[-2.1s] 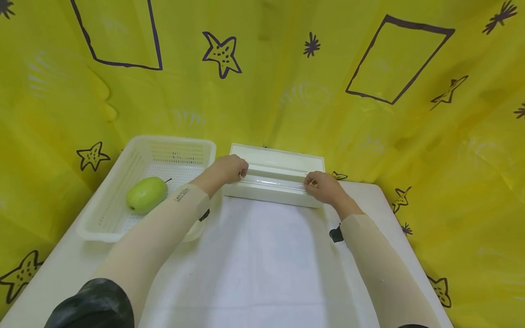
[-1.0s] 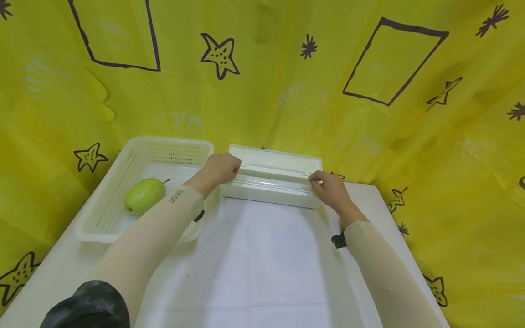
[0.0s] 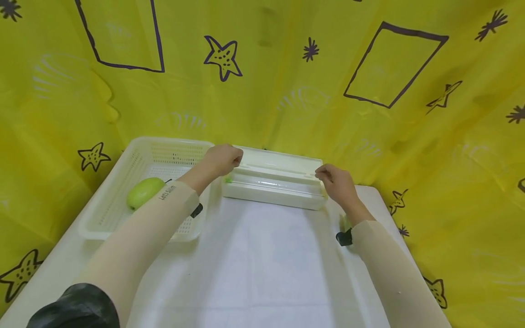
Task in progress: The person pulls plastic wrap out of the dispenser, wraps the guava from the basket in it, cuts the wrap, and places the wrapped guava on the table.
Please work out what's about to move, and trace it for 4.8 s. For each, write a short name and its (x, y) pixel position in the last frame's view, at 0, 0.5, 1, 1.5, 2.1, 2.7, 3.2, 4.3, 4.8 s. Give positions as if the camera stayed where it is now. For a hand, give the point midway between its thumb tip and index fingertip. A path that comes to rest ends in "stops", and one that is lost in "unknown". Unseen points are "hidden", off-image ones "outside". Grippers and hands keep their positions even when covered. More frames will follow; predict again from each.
sheet of clear plastic wrap: (276, 173) (279, 171) (280, 169) (281, 167) (283, 165) (285, 162) (288, 160) (291, 157) (291, 154)
left hand: (239, 164) (241, 157) (243, 151) (243, 146) (243, 142) (245, 137) (245, 137) (241, 130) (238, 128)
right hand: (321, 174) (329, 169) (334, 164) (340, 160) (347, 154) (354, 151) (361, 148) (378, 139) (391, 136)

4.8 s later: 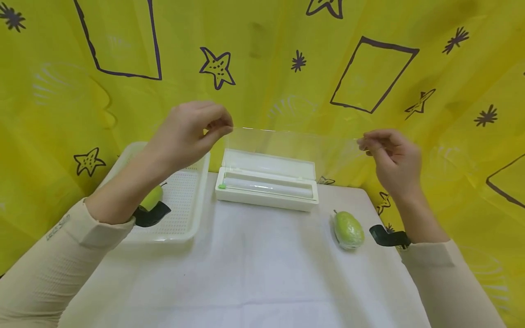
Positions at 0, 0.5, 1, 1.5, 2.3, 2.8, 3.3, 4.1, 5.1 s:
sheet of clear plastic wrap: (282, 155) (285, 150) (288, 147) (299, 183) (298, 246) (289, 258) (277, 261) (274, 258) (276, 252)
left hand: (233, 131) (235, 122) (235, 118) (247, 191) (270, 322) outside outside outside (214, 267)
right hand: (372, 138) (380, 131) (388, 127) (402, 172) (407, 252) (378, 279) (343, 304) (329, 310) (294, 265)

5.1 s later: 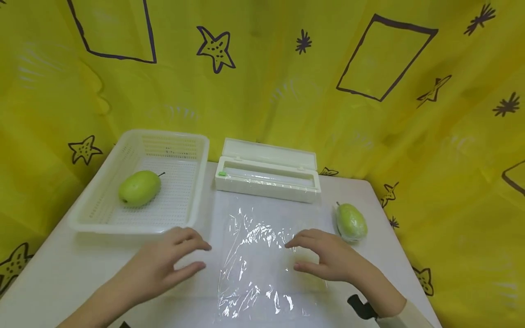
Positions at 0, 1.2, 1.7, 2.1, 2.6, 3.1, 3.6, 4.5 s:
green guava: (139, 189) (138, 189) (140, 188) (142, 191) (140, 180) (153, 176) (174, 177) (210, 193)
left hand: (210, 260) (140, 188) (144, 187) (143, 188) (141, 177) (149, 172) (163, 175) (206, 197)
right hand: (293, 258) (158, 200) (150, 199) (150, 201) (150, 186) (156, 182) (170, 180) (220, 180)

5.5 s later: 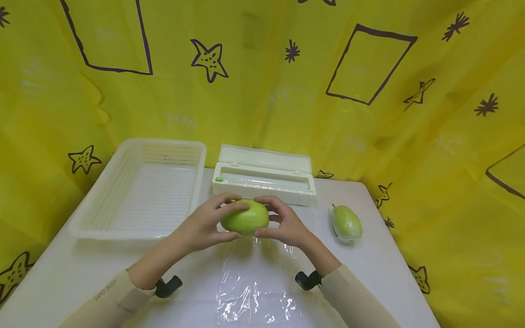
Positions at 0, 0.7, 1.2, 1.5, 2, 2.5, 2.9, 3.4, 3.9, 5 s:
green guava: (245, 217) (269, 234) (272, 243) (271, 245) (271, 244) (273, 242) (273, 241) (273, 245) stops
sheet of clear plastic wrap: (262, 264) (262, 264) (262, 264) (262, 264) (262, 264) (262, 264) (262, 264) (262, 264) (262, 264) (277, 265)
left hand: (247, 223) (272, 238) (273, 245) (272, 248) (273, 247) (273, 245) (274, 244) (273, 248) (244, 285) (221, 312)
right hand: (259, 217) (281, 233) (282, 242) (282, 245) (282, 244) (282, 242) (282, 241) (284, 242) (305, 258) (327, 314)

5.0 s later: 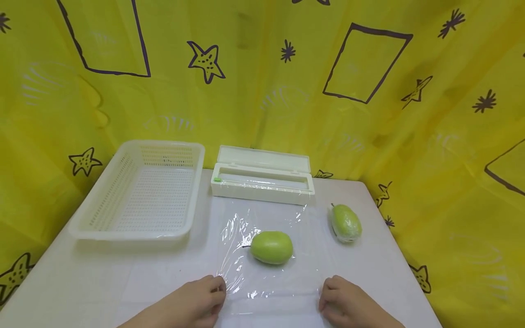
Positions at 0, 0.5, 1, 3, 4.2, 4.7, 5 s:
sheet of clear plastic wrap: (267, 261) (267, 244) (263, 229) (261, 226) (262, 221) stops
left hand: (219, 312) (218, 283) (215, 256) (286, 287) (277, 250) (276, 248) (273, 246)
right hand: (326, 314) (327, 282) (324, 253) (302, 228) (313, 223) (283, 248) (275, 248)

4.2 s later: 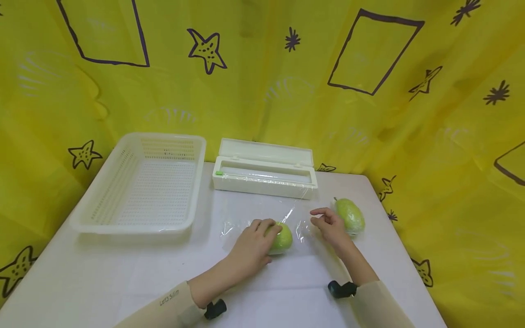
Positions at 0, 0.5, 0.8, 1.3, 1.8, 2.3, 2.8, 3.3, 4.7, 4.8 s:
left hand: (280, 244) (279, 243) (276, 241) (273, 240) (269, 239) (269, 232) (254, 247) (252, 239) (270, 242) (270, 243)
right hand: (316, 218) (286, 243) (277, 243) (275, 241) (276, 243) (277, 243) (277, 244) (276, 243) (272, 244) (270, 244)

